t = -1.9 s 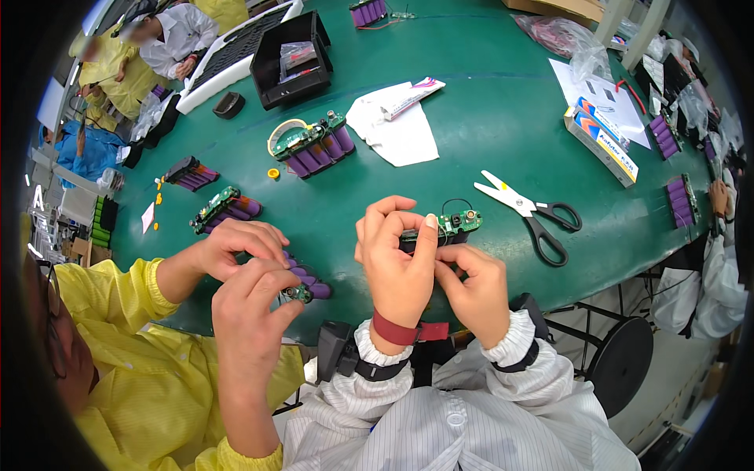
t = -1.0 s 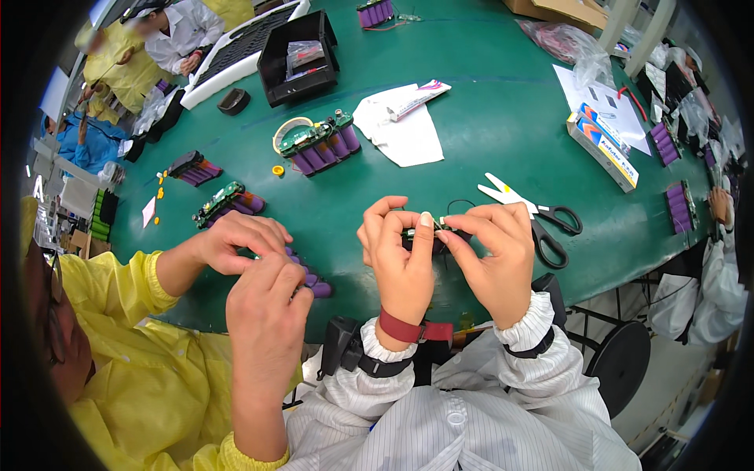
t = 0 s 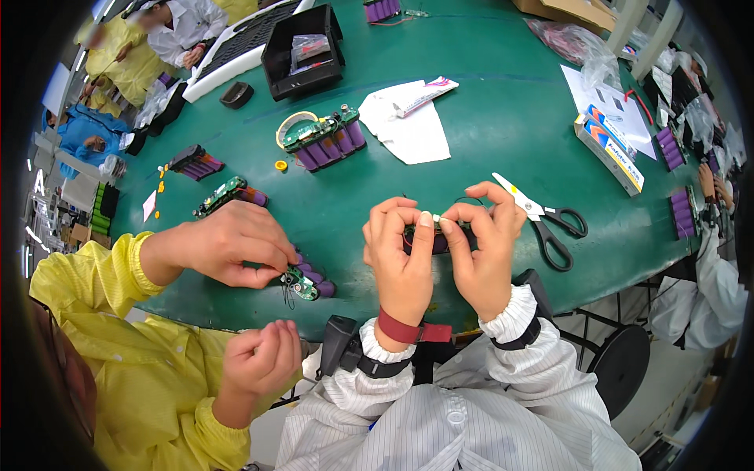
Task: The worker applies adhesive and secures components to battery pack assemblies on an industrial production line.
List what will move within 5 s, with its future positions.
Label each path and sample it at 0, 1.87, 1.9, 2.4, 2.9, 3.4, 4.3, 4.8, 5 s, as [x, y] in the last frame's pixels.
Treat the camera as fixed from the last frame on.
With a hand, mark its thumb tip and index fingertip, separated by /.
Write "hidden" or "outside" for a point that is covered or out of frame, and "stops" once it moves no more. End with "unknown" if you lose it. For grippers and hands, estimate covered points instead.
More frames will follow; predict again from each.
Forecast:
left hand: [428, 221]/[425, 223] [425, 237]/[427, 221] [428, 237]/[429, 220] [463, 245]/[446, 222] [460, 231]/[449, 215] [453, 231]/[448, 217] unknown
right hand: [447, 224]/[450, 220] [458, 233]/[457, 221] [460, 232]/[459, 220] [480, 232]/[472, 215] [480, 221]/[474, 206] [477, 221]/[476, 210] [493, 224]/[476, 211] [489, 222]/[477, 211] [486, 218]/[475, 202]

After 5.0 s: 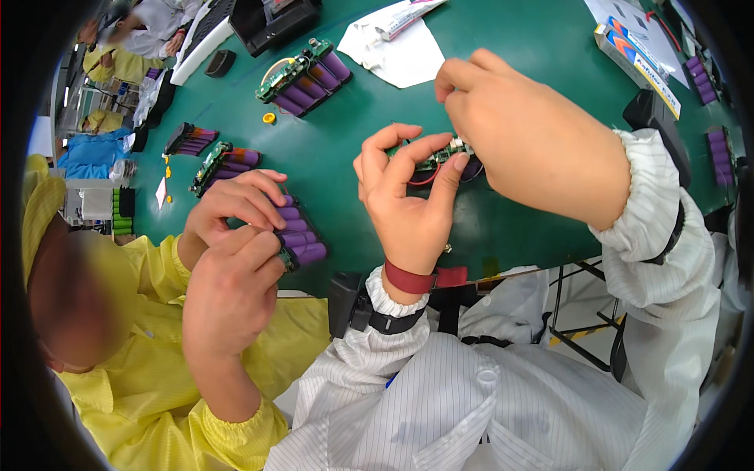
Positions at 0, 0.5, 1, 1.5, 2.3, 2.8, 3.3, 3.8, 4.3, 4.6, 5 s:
purple battery pack with green circuit board: [437, 160] [435, 167] [428, 164] [450, 168] [439, 152] [447, 156] [445, 156] [442, 157] [443, 165] [447, 165] [438, 165]
left hand: [464, 160]/[444, 142] [451, 160]/[434, 143] [448, 153]/[427, 135] [442, 148]/[422, 131] [429, 146]/[409, 130] [434, 147]/[412, 129] [432, 146]/[408, 133] [427, 147]/[405, 134] [441, 143]/[433, 130] [441, 149]/[433, 137] [430, 156]/[421, 134]
right hand: [498, 140]/[481, 121] [478, 148]/[469, 129] [463, 140]/[467, 128] [440, 128]/[445, 115] unknown

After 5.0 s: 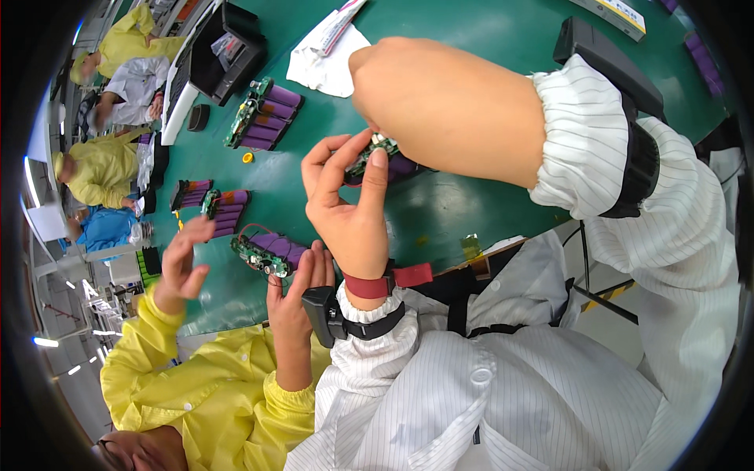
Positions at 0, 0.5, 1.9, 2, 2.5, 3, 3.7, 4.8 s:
purple battery pack with green circuit board: [388, 164] [389, 166] [398, 161] [397, 162] [401, 156] [394, 157] [399, 153] [387, 158]
left hand: [381, 156]/[366, 138] [380, 152]/[364, 135] [391, 154]/[377, 135] [390, 156]/[375, 136] [393, 152]/[382, 132] [399, 161]/[356, 134] [415, 159]/[362, 132] [396, 197]/[344, 178]
right hand: [406, 120]/[400, 114] [393, 119]/[393, 107] [403, 122]/[399, 113] [401, 125]/[396, 118] [399, 121]/[399, 116] [411, 133]/[400, 124] [415, 134]/[405, 126] [418, 154]/[426, 145]

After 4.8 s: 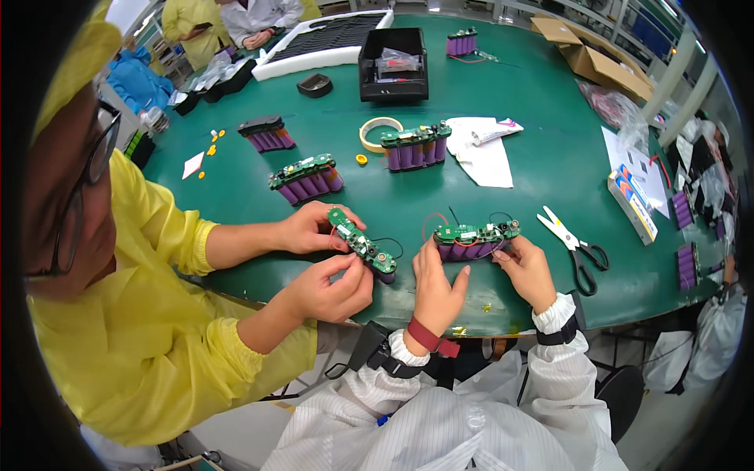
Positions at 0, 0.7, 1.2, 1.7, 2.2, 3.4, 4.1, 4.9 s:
purple battery pack with green circuit board: [475, 240] [476, 236] [474, 221] [469, 217] [472, 218] [462, 220] [463, 220] [468, 218]
left hand: [467, 269]/[438, 233] [471, 257]/[465, 217] [469, 230]/[478, 207] [467, 225]/[473, 201] [467, 225]/[474, 204] [466, 227]/[439, 190] [484, 235]/[474, 227] [492, 227]/[488, 226]
right hand: [495, 250]/[499, 248] [505, 258]/[507, 243] [489, 236]/[486, 229] [480, 227]/[480, 226] [485, 228]/[481, 228] [471, 235]/[471, 231] [489, 243]/[487, 237] [501, 241]/[498, 234]

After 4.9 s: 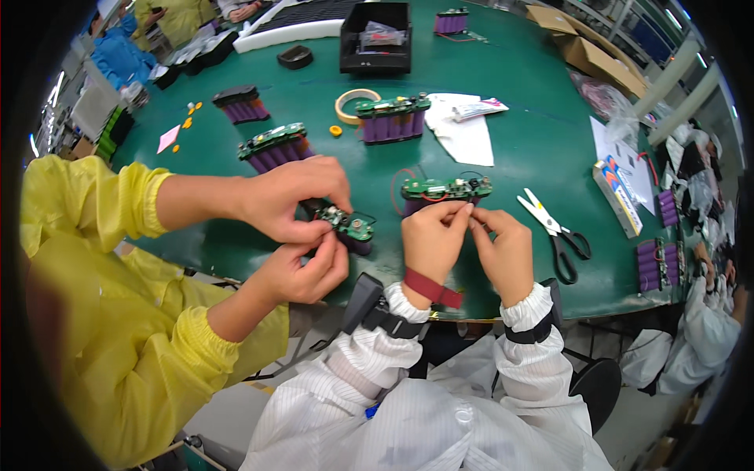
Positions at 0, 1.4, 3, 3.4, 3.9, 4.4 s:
left hand: [470, 205]/[465, 204] [457, 220]/[457, 213] [452, 223]/[455, 205] [451, 226]/[455, 207] [452, 204]/[387, 179] [453, 200]/[393, 174]
right hand: [479, 221]/[476, 213] [465, 208]/[467, 206] [459, 210]/[463, 209] [462, 212]/[467, 211] [459, 212]/[464, 211] [450, 215]/[455, 213]

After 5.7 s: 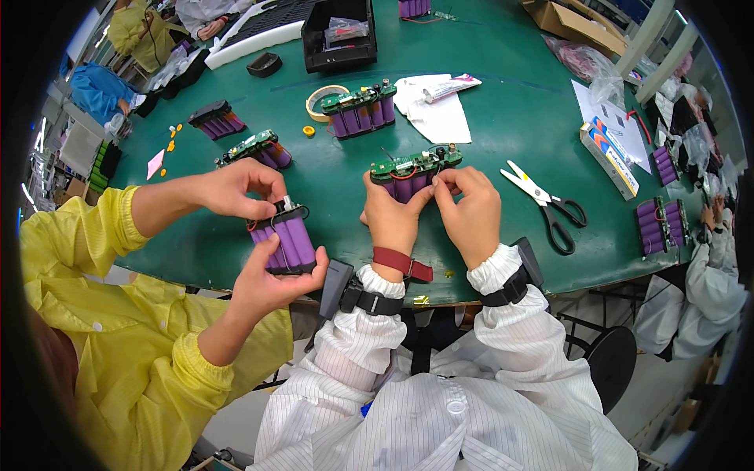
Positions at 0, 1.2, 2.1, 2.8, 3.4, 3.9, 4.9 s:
left hand: [430, 187]/[385, 171] [434, 176]/[398, 169] [431, 183]/[398, 172] [427, 184]/[394, 168] [422, 188]/[372, 168] [429, 286]/[402, 250] [479, 316]/[477, 303]
right hand: [439, 183]/[441, 184] [463, 168]/[463, 140] [444, 177]/[441, 153] [440, 182]/[442, 157] [532, 257]/[537, 228] [526, 287]/[526, 267] [489, 297]/[479, 284]

